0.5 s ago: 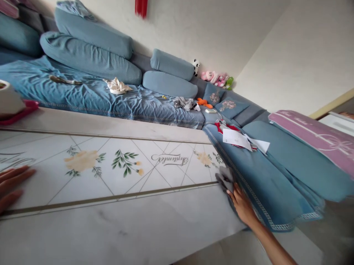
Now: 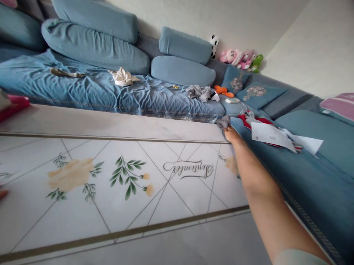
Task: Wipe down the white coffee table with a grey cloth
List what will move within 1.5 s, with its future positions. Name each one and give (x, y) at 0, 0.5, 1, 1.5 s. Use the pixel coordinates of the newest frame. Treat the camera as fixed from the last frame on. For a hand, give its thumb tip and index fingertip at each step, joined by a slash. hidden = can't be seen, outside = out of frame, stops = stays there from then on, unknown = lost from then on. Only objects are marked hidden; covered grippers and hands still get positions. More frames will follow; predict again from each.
grey cloth: (223, 122) (242, 158) (251, 218) outside
right hand: (225, 126)/(228, 127) (246, 164)/(242, 159) (236, 231)/(230, 211) unknown

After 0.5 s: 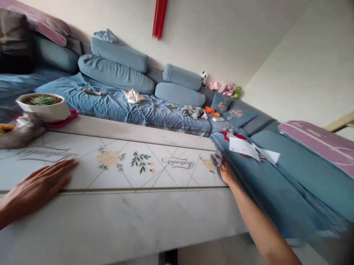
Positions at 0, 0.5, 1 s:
grey cloth: (217, 160) (215, 192) (82, 201)
left hand: (67, 175)/(76, 163) (81, 197)/(97, 181) (108, 197)/(112, 182)
right hand: (219, 165)/(218, 161) (205, 200)/(203, 191) unknown

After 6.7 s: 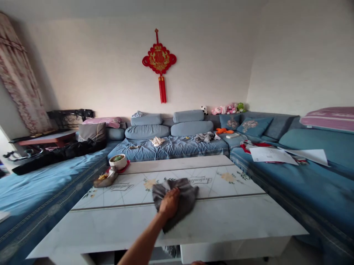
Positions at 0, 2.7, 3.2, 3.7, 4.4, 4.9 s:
grey cloth: (176, 200) (160, 209) (115, 199) (128, 204) (153, 211) (174, 212)
left hand: (177, 200)/(181, 192) (156, 215)/(160, 204) (127, 199)/(131, 190) (129, 206)/(134, 199) (149, 215)/(153, 206) (176, 224)/(179, 212)

